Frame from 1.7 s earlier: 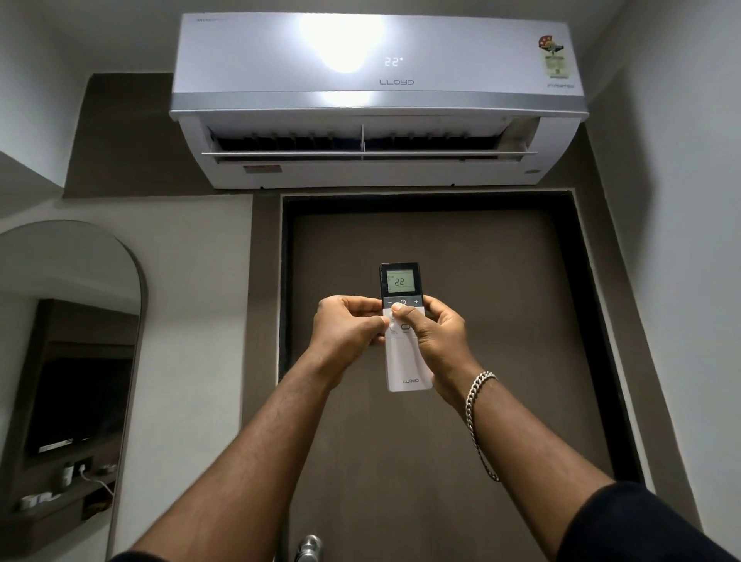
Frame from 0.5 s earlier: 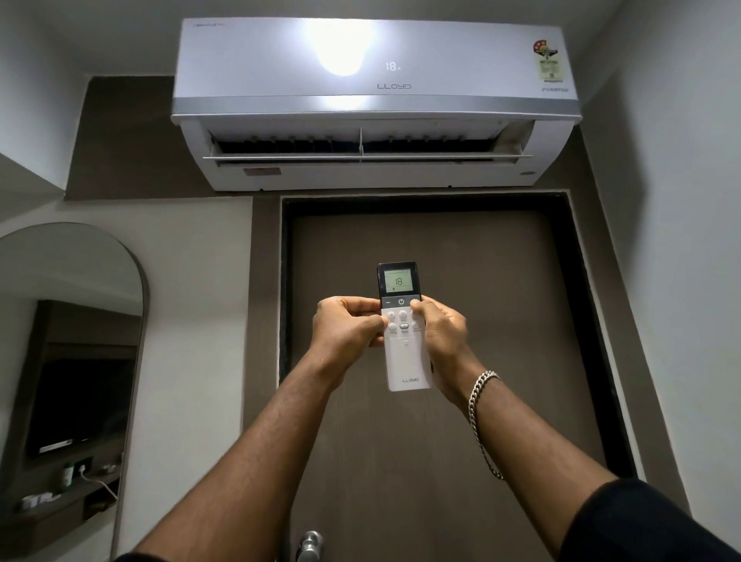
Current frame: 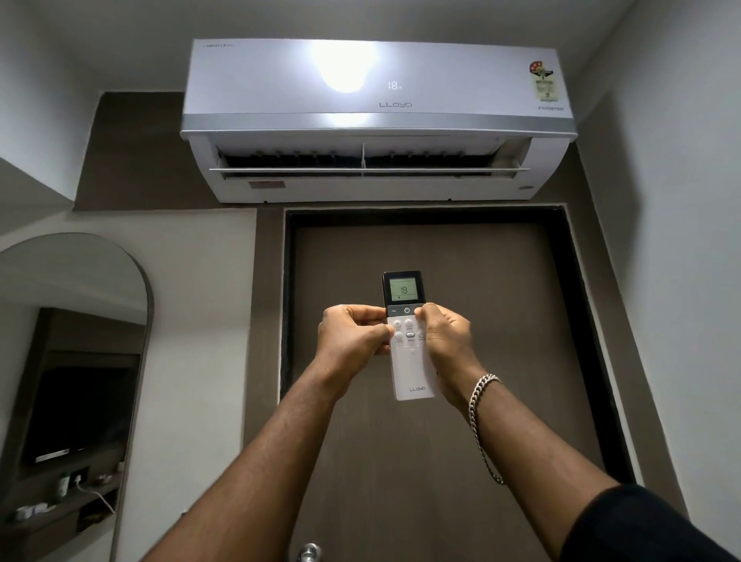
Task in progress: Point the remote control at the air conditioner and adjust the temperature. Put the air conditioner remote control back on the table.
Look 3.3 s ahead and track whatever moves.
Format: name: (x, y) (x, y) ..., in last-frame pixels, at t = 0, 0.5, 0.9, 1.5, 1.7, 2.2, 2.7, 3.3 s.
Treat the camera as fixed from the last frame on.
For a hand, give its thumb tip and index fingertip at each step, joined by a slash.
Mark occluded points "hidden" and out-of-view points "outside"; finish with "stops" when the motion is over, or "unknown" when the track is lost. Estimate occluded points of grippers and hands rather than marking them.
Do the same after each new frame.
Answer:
white air conditioner remote control: (409, 335) (406, 331) (407, 332) (410, 361) (432, 402) outside outside hidden
left hand: (395, 327)/(391, 318) (391, 321)/(385, 313) (392, 322)/(389, 314) (397, 358)/(394, 348) (416, 401)/(418, 392) outside outside unknown
right hand: (420, 310)/(406, 322) (418, 302)/(406, 315) (419, 305)/(408, 318) (425, 343)/(411, 354) (450, 390)/(442, 404) outside unknown

